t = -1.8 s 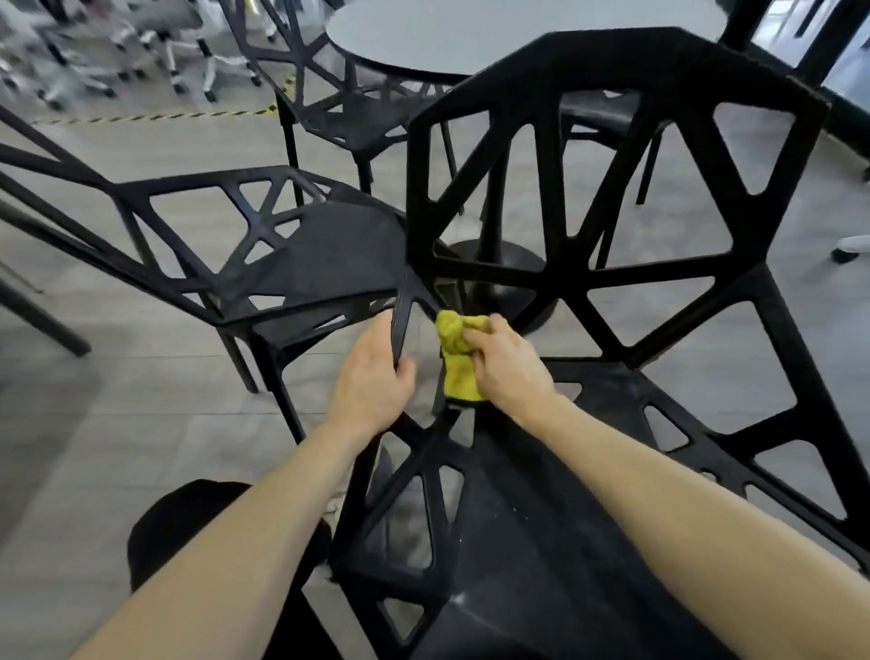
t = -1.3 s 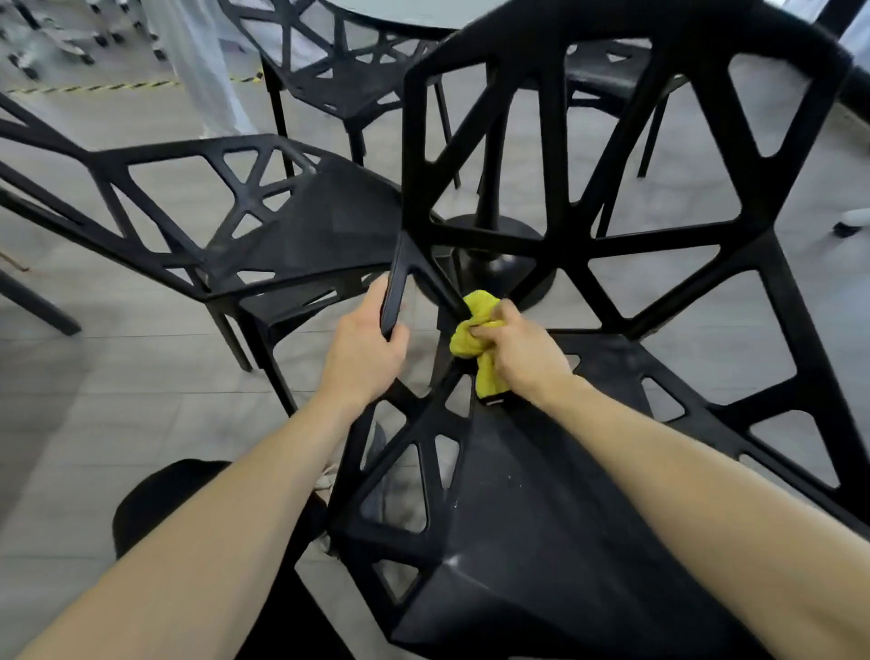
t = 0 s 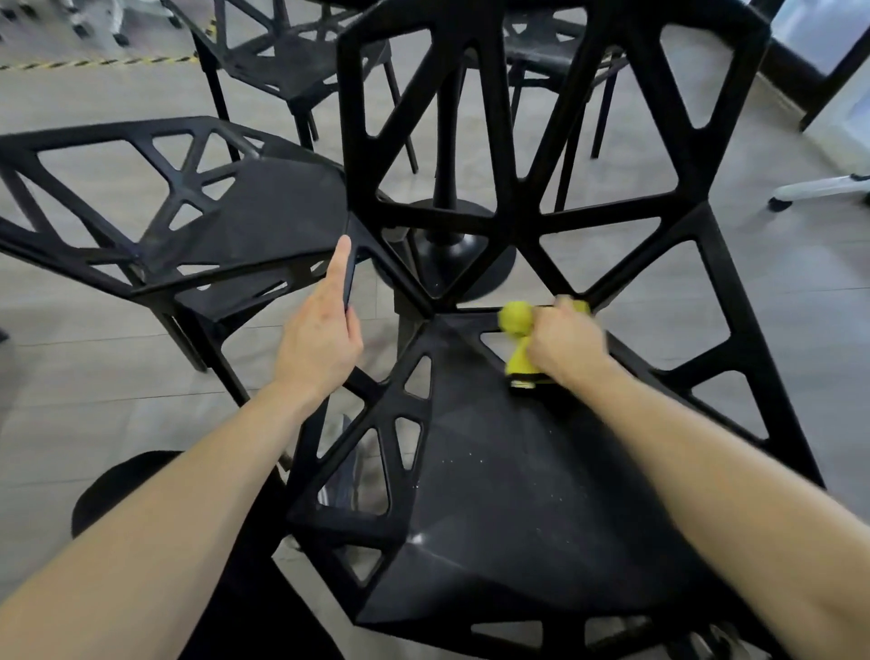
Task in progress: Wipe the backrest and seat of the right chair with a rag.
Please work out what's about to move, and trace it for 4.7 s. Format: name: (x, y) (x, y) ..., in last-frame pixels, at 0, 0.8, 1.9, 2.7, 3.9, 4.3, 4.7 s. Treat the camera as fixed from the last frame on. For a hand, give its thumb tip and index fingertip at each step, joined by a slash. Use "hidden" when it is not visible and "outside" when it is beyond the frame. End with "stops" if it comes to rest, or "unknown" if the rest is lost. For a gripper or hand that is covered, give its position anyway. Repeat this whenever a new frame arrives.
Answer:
yellow rag: (530, 340) (448, 396) (448, 353) (464, 350) (563, 339) (614, 381) (611, 351)
left hand: (350, 307)/(337, 236) (350, 305)/(338, 236) (349, 306)/(336, 234) (348, 304)/(336, 235) (447, 375)/(421, 311) (441, 373)/(446, 308) (500, 401)/(505, 356)
right hand: (547, 335)/(546, 326) (437, 378)/(428, 353) (449, 349)/(441, 315) (468, 351)/(466, 320) (578, 349)/(559, 326) (626, 395)/(614, 369) (615, 353)/(616, 347)

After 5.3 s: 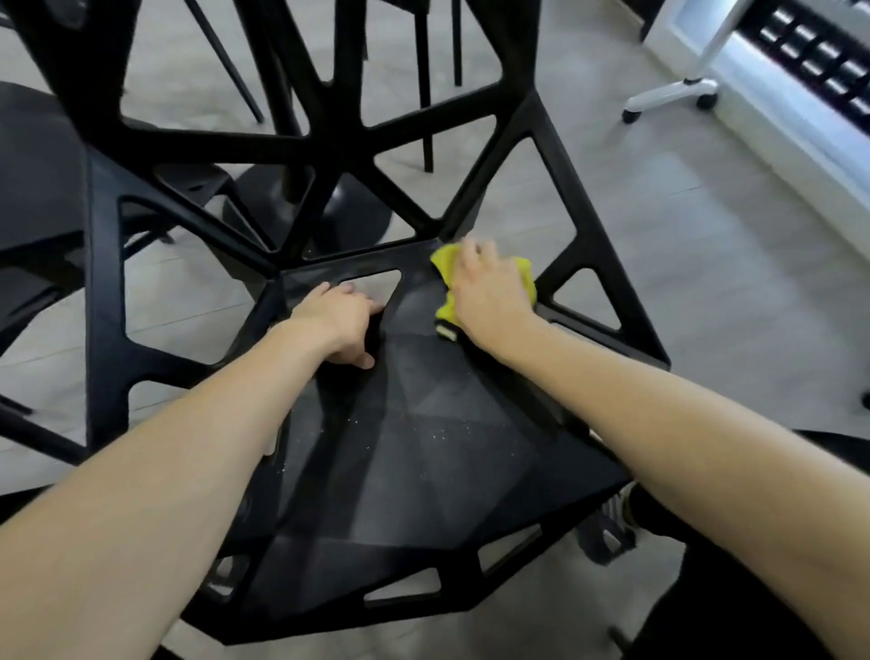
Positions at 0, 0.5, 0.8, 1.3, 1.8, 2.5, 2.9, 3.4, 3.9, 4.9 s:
yellow rag: (473, 283) (504, 310) (518, 329) (438, 313) (420, 355) (405, 339) (359, 270) (377, 262) (386, 365) (356, 377)
left hand: (375, 365)/(379, 301) (356, 344)/(415, 297) (362, 343)/(420, 294) (334, 376)/(359, 334) (233, 462)/(249, 429) (386, 284)/(364, 285) (370, 223)/(347, 189) (258, 266)/(267, 254) (209, 419)/(191, 407) (181, 424)/(202, 402)
right hand: (478, 293)/(488, 285) (502, 319)/(499, 312) (505, 329)/(495, 304) (452, 330)/(436, 291) (433, 362)/(409, 320) (451, 245)/(402, 284) (399, 231)/(406, 225) (466, 238)/(412, 213) (403, 366)/(374, 330) (320, 396)/(310, 345)

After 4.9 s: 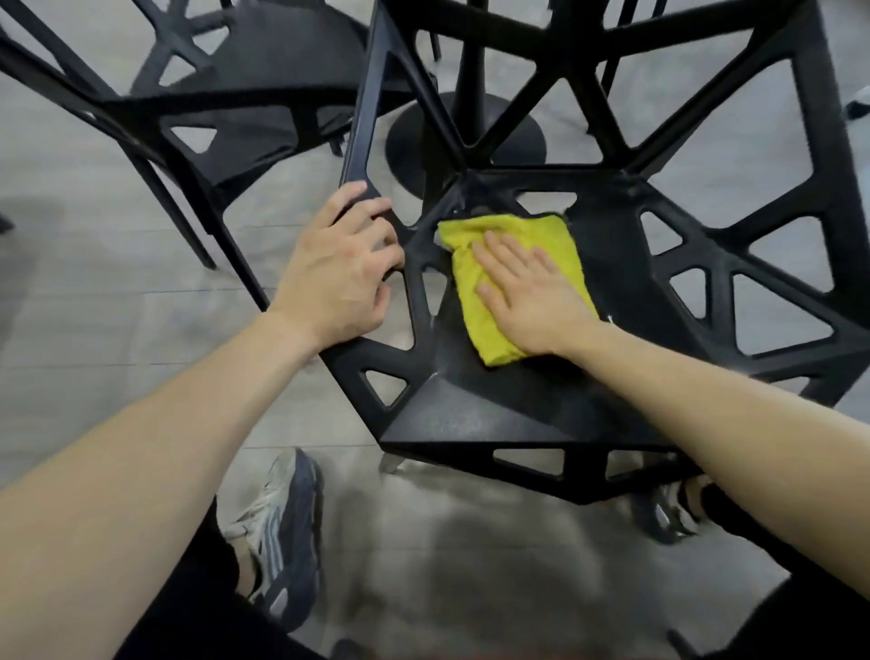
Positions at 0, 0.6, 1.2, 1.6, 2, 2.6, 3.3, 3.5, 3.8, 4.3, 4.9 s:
yellow rag: (514, 283) (503, 300) (510, 225) (486, 279) (445, 270) (479, 249) (487, 288) (455, 167) (415, 232) (479, 225) (372, 267)
left hand: (374, 271)/(386, 263) (375, 269)/(385, 261) (373, 265)/(385, 262) (363, 232)/(330, 166) (350, 216)/(339, 164) (342, 209)/(343, 157) (341, 205)/(345, 154) (330, 202)/(342, 164) (325, 207)/(350, 222) (333, 205)/(344, 214) (321, 309)/(347, 285)
right hand: (481, 288)/(477, 245) (462, 291)/(493, 250) (472, 218)/(497, 186) (446, 262)/(471, 222) (399, 281)/(428, 214) (429, 259)/(459, 211) (452, 301)/(462, 266) (456, 126)/(479, 113) (428, 247)/(402, 222) (485, 211)/(479, 198) (397, 306)/(350, 288)

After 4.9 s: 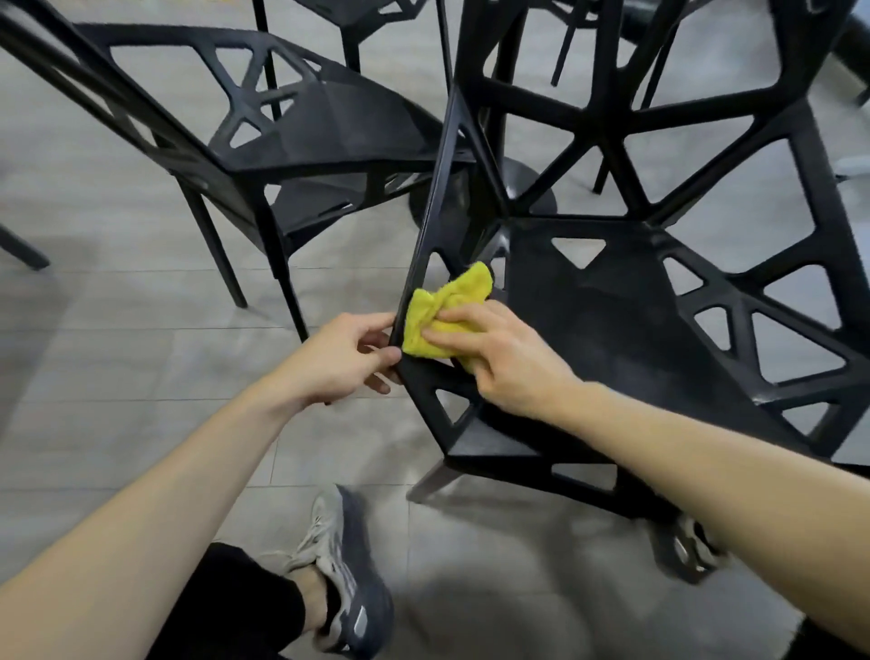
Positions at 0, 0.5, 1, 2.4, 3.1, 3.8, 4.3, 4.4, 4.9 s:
yellow rag: (446, 313) (441, 310) (451, 324) (455, 395) (567, 435) (678, 398) (696, 398) (714, 385) (679, 379)
left hand: (391, 350)/(414, 328) (381, 347)/(393, 333) (382, 358)/(391, 337) (381, 347)/(392, 343) (379, 343)/(390, 335) (421, 352)/(434, 360) (428, 370)/(436, 390) (426, 371)/(427, 393) (483, 374)/(453, 327)
right hand: (468, 349)/(424, 332) (469, 339)/(426, 311) (477, 362)/(436, 345) (429, 424)/(431, 375) (557, 473)/(558, 413) (651, 396)/(678, 369) (691, 398)/(699, 363) (687, 389)/(700, 364) (673, 387)/(667, 354)

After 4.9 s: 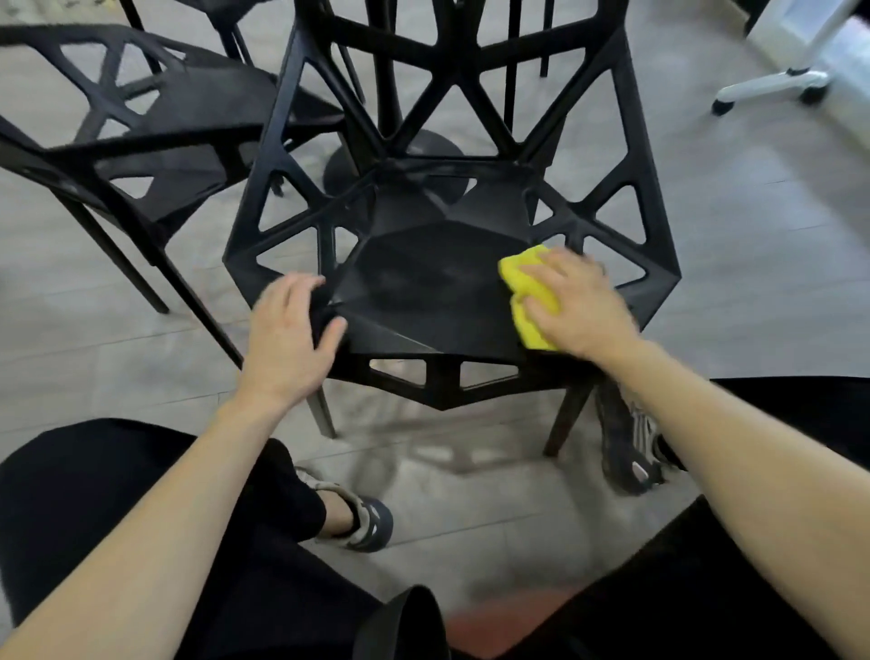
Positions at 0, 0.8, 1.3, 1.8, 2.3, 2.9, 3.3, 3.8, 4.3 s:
yellow rag: (533, 295) (404, 306) (460, 260) (487, 217) (465, 199) (480, 329) (532, 318) (431, 310) (490, 319)
left hand: (345, 318)/(316, 281) (349, 379)/(313, 265) (351, 377)/(314, 268) (353, 374)/(315, 266) (356, 375)/(317, 264) (358, 372)/(327, 263) (377, 390)/(381, 388) (403, 378)/(389, 379) (414, 373)/(398, 366)
right hand: (525, 302)/(523, 276) (410, 316)/(389, 287) (460, 270)/(445, 242) (486, 230)/(476, 200) (462, 219)/(455, 188) (467, 354)/(467, 307) (497, 327)/(514, 297) (413, 358)/(408, 318) (467, 360)/(462, 320)

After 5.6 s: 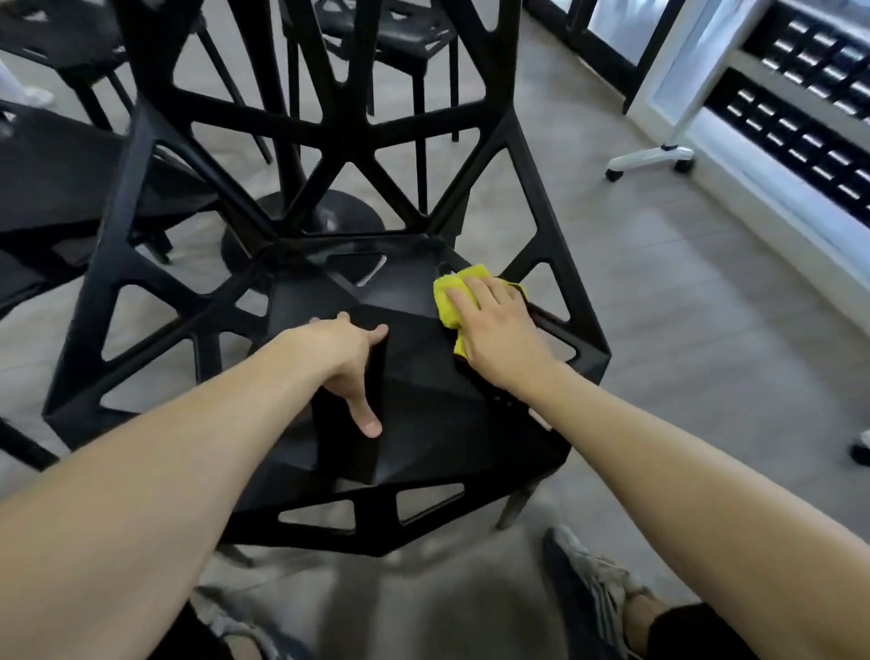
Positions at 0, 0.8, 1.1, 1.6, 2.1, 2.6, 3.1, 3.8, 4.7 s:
yellow rag: (466, 302) (489, 312) (495, 290) (494, 408) (534, 358) (511, 262) (418, 407) (438, 327) (437, 306)
left hand: (382, 443)/(386, 317) (391, 449)/(389, 319) (386, 441)/(396, 342) (414, 455)/(402, 350) (415, 452)/(406, 348) (410, 457)/(408, 348) (394, 449)/(390, 395) (165, 371)/(136, 318) (159, 370)/(159, 343)
right hand: (471, 339)/(462, 303) (504, 350)/(496, 317) (480, 325)/(480, 301) (524, 462)/(490, 417) (553, 404)/(529, 364) (509, 327)/(489, 286) (414, 405)/(386, 366) (430, 336)/(437, 313) (428, 336)/(439, 306)

